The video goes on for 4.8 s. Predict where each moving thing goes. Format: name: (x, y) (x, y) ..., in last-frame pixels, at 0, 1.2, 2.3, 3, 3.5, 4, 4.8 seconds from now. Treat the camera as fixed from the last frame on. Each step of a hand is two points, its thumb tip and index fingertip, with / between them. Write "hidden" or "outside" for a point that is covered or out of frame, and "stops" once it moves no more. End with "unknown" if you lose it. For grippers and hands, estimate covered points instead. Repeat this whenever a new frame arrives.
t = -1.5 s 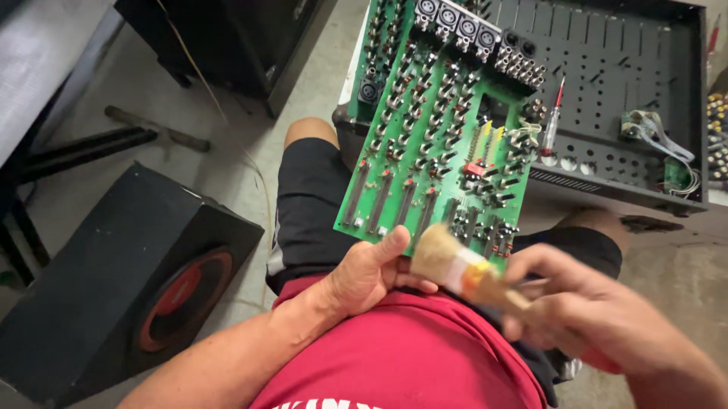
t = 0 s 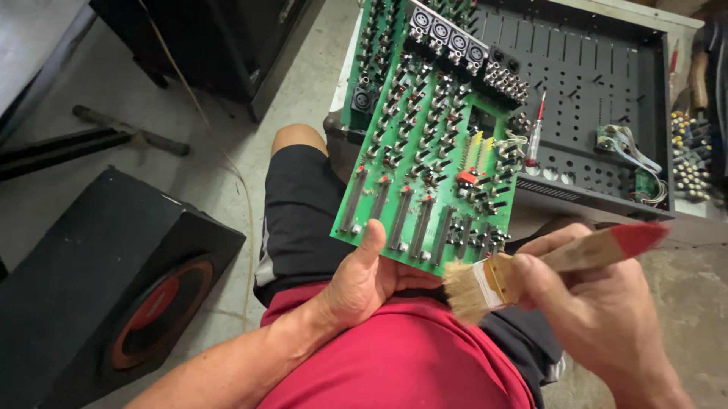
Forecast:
wooden paintbrush with red tip: (535, 270) (470, 190) (455, 214) (486, 194) (534, 218) (461, 217) (437, 216)
left hand: (368, 220)/(430, 228) (380, 222)/(431, 230) (387, 226)/(435, 235) (390, 224)/(438, 242) (389, 230)/(432, 243) (382, 226)/(432, 236) (348, 222)/(429, 225)
right hand: (525, 260)/(522, 264) (454, 175)/(471, 180) (439, 204)/(460, 198) (455, 179)/(480, 180) (531, 194)/(531, 198) (441, 207)/(467, 200) (426, 211)/(437, 211)

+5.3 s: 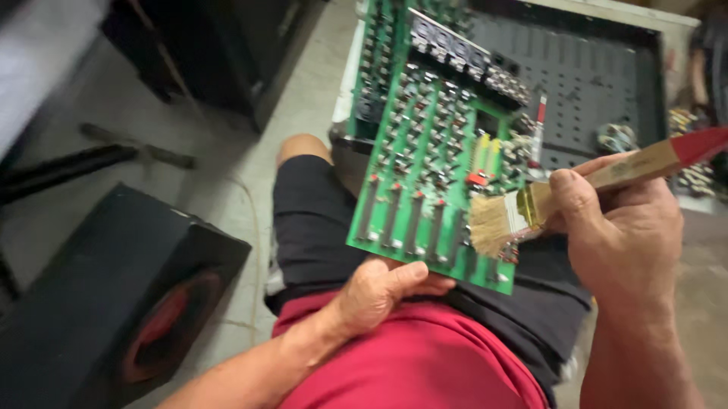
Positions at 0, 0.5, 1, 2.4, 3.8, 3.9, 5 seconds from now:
wooden paintbrush with red tip: (569, 193) (563, 223) (624, 241) (584, 125) (589, 133) stops
clear and red tester screwdriver: (538, 131) (538, 131) (538, 131) (538, 131) (536, 275) (515, 275) (519, 259)
left hand: (414, 257)/(443, 258) (414, 269)/(434, 278) (414, 265)/(434, 271) (420, 266)/(433, 277) (418, 273)/(430, 270) (419, 273)/(431, 267) (408, 253)/(422, 264)
right hand: (565, 172)/(575, 173) (544, 204)/(553, 209) (624, 224)/(622, 222) (585, 162)/(569, 133) (528, 271)/(540, 262) (517, 271)/(503, 248) (484, 240)/(492, 233)

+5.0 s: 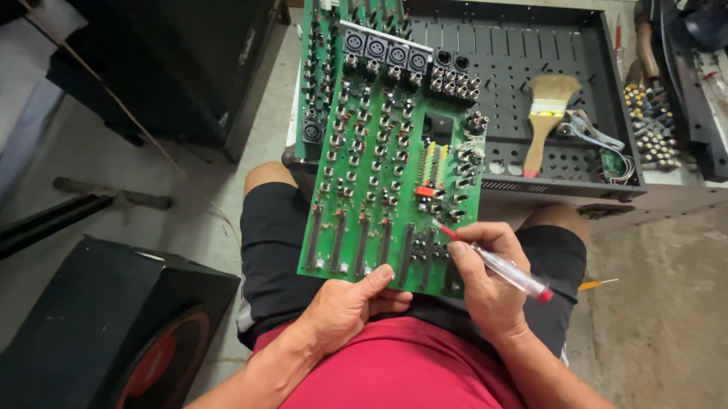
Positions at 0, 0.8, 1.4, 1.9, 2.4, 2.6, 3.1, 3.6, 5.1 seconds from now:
clear and red tester screwdriver: (493, 261) (471, 264) (464, 265) (465, 258) (483, 270) (473, 272) (464, 273) (494, 270) (503, 298)
left hand: (384, 268)/(401, 277) (383, 269)/(399, 272) (381, 270)/(398, 272) (381, 270)/(395, 277) (382, 272)/(397, 273) (383, 273)/(399, 271) (383, 272)/(399, 270) (384, 271)/(399, 274) (392, 282)/(403, 283)
right hand: (457, 245)/(464, 237) (436, 248)/(441, 246) (429, 247)/(436, 246) (430, 245)/(438, 245) (448, 249)/(454, 252) (441, 250)/(451, 250) (436, 251)/(445, 249) (455, 251)/(463, 252) (469, 266)/(489, 261)

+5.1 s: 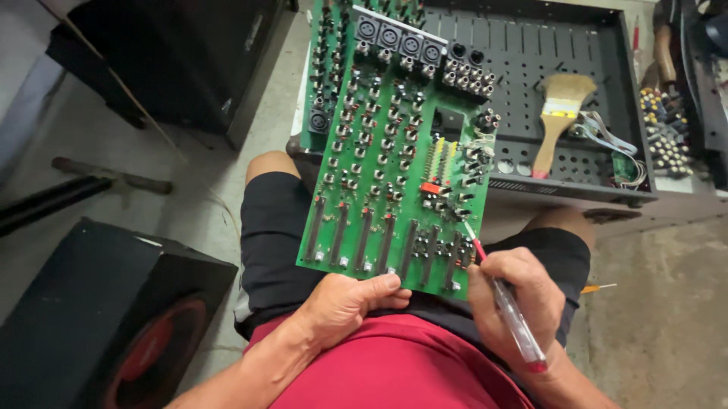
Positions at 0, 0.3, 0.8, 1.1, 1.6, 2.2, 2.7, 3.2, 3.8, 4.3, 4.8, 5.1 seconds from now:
clear and red tester screwdriver: (504, 300) (536, 260) (501, 271) (495, 268) (486, 269) (514, 257) (490, 262) (502, 259) (510, 258) (501, 258) (490, 259) (525, 247)
right hand: (471, 266)/(492, 263) (504, 245)/(513, 231) (462, 258)/(467, 257) (457, 257)/(462, 256) (447, 258)/(456, 257) (474, 246)/(477, 247) (450, 253)/(456, 254) (462, 251)/(468, 251) (471, 249)/(476, 251) (462, 250)/(468, 250) (452, 252)/(461, 251) (482, 241)/(487, 243)

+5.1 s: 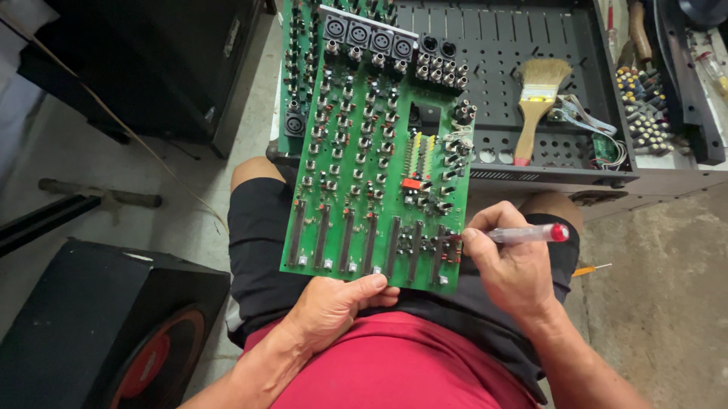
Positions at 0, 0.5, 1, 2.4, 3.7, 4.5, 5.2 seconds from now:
green mixer circuit board with four XLR sockets: (381, 155) (381, 155) (382, 155) (378, 160) (381, 158) (372, 160) (367, 162)
clear and red tester screwdriver: (512, 235) (501, 240) (490, 244) (520, 249) (505, 254) (514, 253) (525, 267)
left hand: (378, 278)/(388, 272) (378, 278)/(388, 273) (377, 276)/(388, 272) (371, 274)/(381, 270) (373, 276)/(382, 272) (375, 288)/(387, 298) (366, 287)/(379, 298)
right hand: (469, 232)/(475, 234) (459, 238)/(466, 240) (451, 243)/(458, 244) (481, 241)/(477, 235) (463, 257)/(465, 265) (496, 235)/(486, 217) (501, 253)/(498, 240)

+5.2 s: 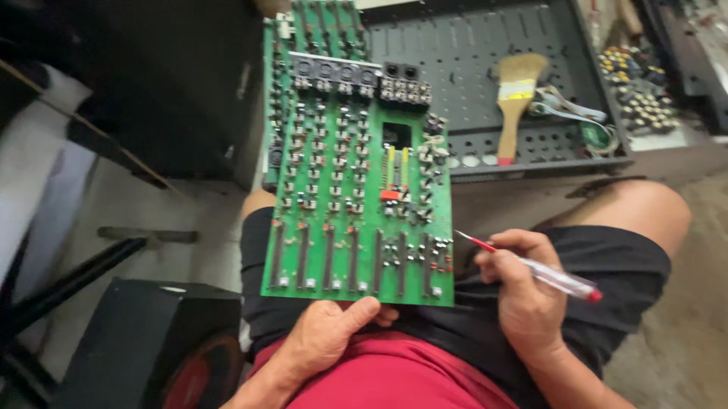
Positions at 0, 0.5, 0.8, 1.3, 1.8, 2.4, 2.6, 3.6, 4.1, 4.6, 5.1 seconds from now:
clear and red tester screwdriver: (531, 267) (514, 280) (504, 274) (503, 268) (500, 258) (522, 259) (519, 264) (499, 277) (487, 283) (491, 270) (519, 262)
left hand: (372, 301)/(389, 311) (365, 300)/(381, 304) (366, 298)/(381, 297) stops
right hand: (504, 255)/(500, 242) (488, 270)/(483, 260) (482, 266)/(474, 259) (478, 262)/(471, 257) (478, 253)/(471, 250) (503, 249)/(497, 248) (500, 255)/(492, 252) (472, 267)/(469, 260) (459, 271)/(456, 264) (467, 263)/(464, 258) (497, 255)/(490, 252)

